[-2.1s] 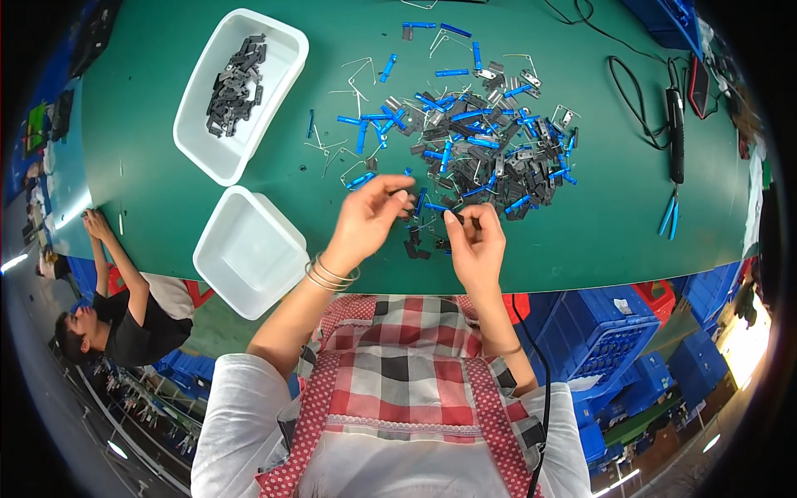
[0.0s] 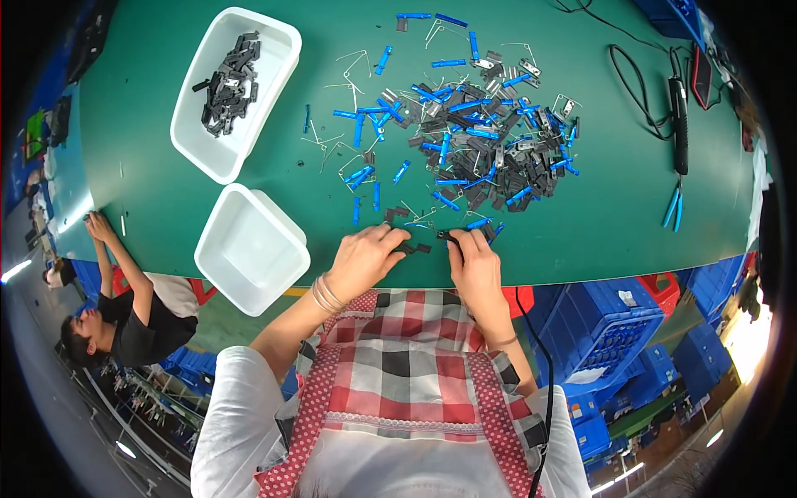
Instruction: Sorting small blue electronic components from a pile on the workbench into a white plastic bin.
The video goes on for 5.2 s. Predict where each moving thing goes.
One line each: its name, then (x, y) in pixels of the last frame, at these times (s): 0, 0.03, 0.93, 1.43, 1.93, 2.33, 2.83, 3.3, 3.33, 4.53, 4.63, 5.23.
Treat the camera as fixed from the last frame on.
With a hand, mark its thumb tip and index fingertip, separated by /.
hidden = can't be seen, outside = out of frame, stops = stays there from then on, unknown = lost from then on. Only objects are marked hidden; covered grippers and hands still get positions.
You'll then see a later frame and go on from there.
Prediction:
bunch of black plastic pieces: (410, 248) (409, 248) (253, 186) hidden hidden hidden hidden hidden hidden hidden hidden hidden
small black plastic piece: hidden hidden (481, 236) (487, 232) (527, 222) (497, 203) hidden hidden hidden hidden hidden hidden
bunch of black plastic pieces: hidden hidden hidden hidden hidden hidden hidden hidden hidden (572, 145) (562, 144) (547, 165)
left hand: (404, 252)/(405, 238) (404, 252)/(403, 239) (227, 165)/(235, 170) (371, 180)/(370, 170) (470, 237)/(465, 229) (436, 195)/(448, 185) (210, 126)/(218, 130) (164, 37)/(153, 45) (159, 37)/(151, 48) (518, 66)/(521, 60) (519, 70)/(522, 64) (512, 95)/(513, 91)
right hand: (452, 246)/(455, 231) (452, 244)/(455, 233) (418, 261)/(420, 249) (478, 232)/(490, 226) (515, 215)/(521, 213) (496, 211)/(499, 214) (430, 200)/(438, 186) (510, 188)/(512, 183) (512, 187)/(514, 183) (567, 143)/(573, 127) (555, 142)/(560, 126) (541, 159)/(548, 156)

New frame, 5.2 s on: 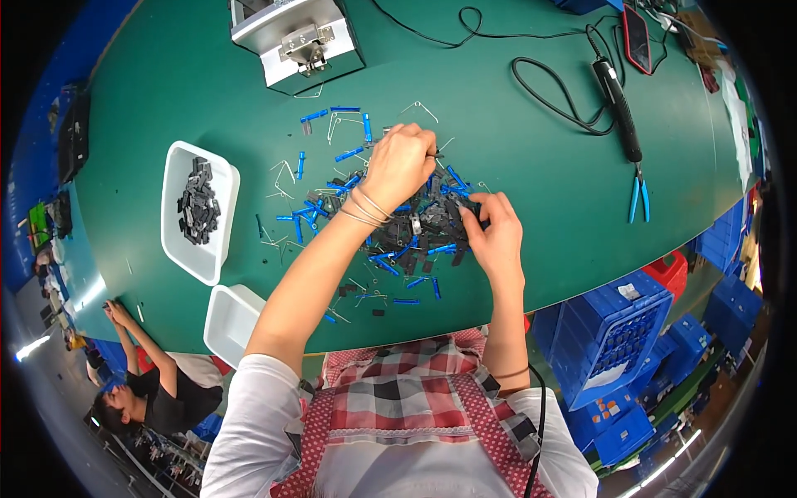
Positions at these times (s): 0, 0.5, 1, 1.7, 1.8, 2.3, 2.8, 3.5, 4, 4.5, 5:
bunch of black plastic pieces: (476, 212) (487, 214) (482, 219) (438, 223) (391, 229) (187, 225) hidden hidden hidden hidden hidden
bunch of black plastic pieces: hidden hidden hidden hidden hidden (402, 139) (398, 137) (455, 166) (423, 182) (342, 231) hidden
left hand: (427, 155)/(425, 151) (230, 193)/(220, 189) (441, 205)/(439, 183) (372, 197)/(392, 201) (361, 201)/(382, 210) (173, 215)/(181, 208) (338, 178)/(336, 166) (378, 206)/(380, 189) (384, 165)/(380, 156) (330, 196)/(355, 192) (187, 211)/(181, 200)
right hand: (469, 208)/(476, 202) (477, 216)/(479, 204) (468, 214)/(469, 205) (461, 210)/(439, 205) (413, 230)/(397, 221) (401, 145)/(401, 124) (399, 143)/(397, 130) (452, 164)/(452, 147) (410, 180)/(415, 173) (340, 238)/(333, 222) (445, 167)/(448, 149)

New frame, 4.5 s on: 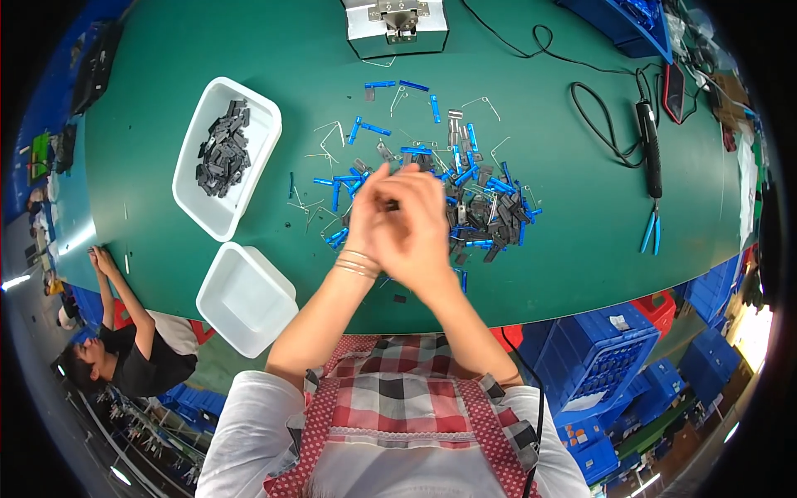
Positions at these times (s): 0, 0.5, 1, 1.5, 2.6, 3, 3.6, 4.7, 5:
bunch of black plastic pieces: hidden hidden (505, 160) (464, 178) (441, 169) (458, 164) (483, 156) (211, 189) hidden
left hand: (380, 167)/(408, 168) (214, 152)/(207, 140) (416, 170)/(407, 158) (411, 165)/(405, 154) (344, 164)/(341, 156) (383, 156)/(381, 145) (413, 179)/(415, 174) (218, 186)/(207, 181) (344, 194)/(341, 186)
right hand: (389, 210)/(388, 191) (491, 164)/(499, 148) (493, 155)/(497, 146) (469, 178)/(468, 163) (427, 164)/(435, 161) (467, 164)/(466, 147) (466, 158)/(476, 151) (297, 176)/(289, 156) (412, 177)/(423, 170)

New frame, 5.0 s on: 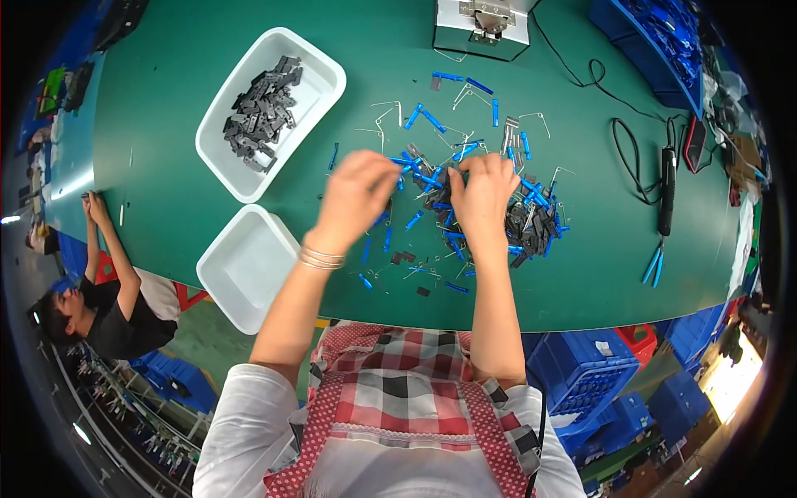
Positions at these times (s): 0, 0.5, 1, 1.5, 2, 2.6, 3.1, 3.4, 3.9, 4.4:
bunch of black plastic pieces: hidden hidden hidden hidden (482, 182) (486, 195) (282, 142) hidden hidden hidden
bunch of black plastic pieces: hidden hidden hidden hidden hidden hidden hidden hidden (484, 205) (497, 222)
left hand: (391, 176)/(391, 167) (454, 179)/(447, 164) (459, 179)/(452, 174) (334, 157)/(322, 144) (391, 203)/(390, 194) (439, 191)/(432, 182) (289, 152)/(276, 138) (395, 190)/(395, 180) (443, 199)/(434, 195) (264, 135)/(252, 127)
right hand: (455, 173)/(467, 168) (467, 175)/(476, 166) (487, 171)/(493, 172) (448, 156)/(454, 140) (475, 192)/(479, 187) (479, 204)/(481, 201) (450, 227)/(458, 212) (485, 232)/(492, 235) (476, 207)/(482, 199) (486, 215)/(495, 206)

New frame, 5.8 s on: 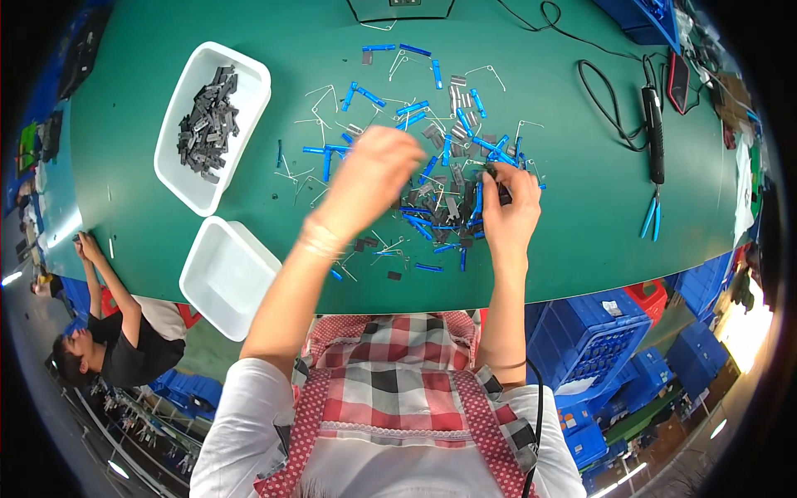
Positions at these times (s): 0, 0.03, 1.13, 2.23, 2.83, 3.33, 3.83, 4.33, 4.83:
bunch of black plastic pieces: hidden hidden hidden hidden (342, 182) (287, 193) hidden hidden hidden
left hand: (409, 165)/(415, 150) (429, 176)/(439, 163) (275, 152)/(270, 138) (361, 179)/(357, 152) (350, 187)/(344, 170) (282, 199)/(274, 196) (329, 194)/(322, 178) (210, 162)/(194, 150) (463, 173)/(455, 159)
right hand: (487, 178)/(494, 171) (490, 177)/(496, 169) (467, 156)/(475, 151) (392, 182)/(391, 170) (392, 194)/(391, 187) (369, 190)/(372, 183) (374, 181)/(380, 178) (476, 208)/(487, 192) (487, 176)/(497, 162)

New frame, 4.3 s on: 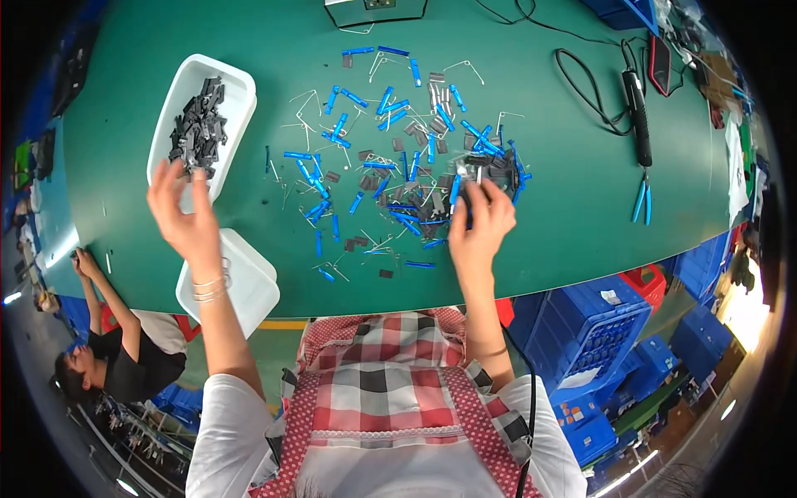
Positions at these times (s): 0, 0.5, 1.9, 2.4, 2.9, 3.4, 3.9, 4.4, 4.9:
bunch of black plastic pieces: hidden (475, 167) (512, 181) (498, 167) (502, 201) (489, 220) (521, 189) (504, 217) hidden
left hand: (198, 172)/(183, 161) (446, 169)/(437, 155) (398, 200)/(396, 190) (413, 215)/(411, 207) (417, 223)/(416, 214) (333, 202)/(344, 202) (251, 178)/(242, 161) (407, 250)/(405, 238) (415, 201)/(440, 201)
right hand: (461, 202)/(471, 186) (470, 170)/(479, 155) (502, 171)/(504, 171) (490, 162)/(500, 157) (491, 192)/(499, 192) (472, 199)/(481, 196) (512, 191)/(519, 197) (499, 214)/(505, 215) (435, 230)/(443, 226)

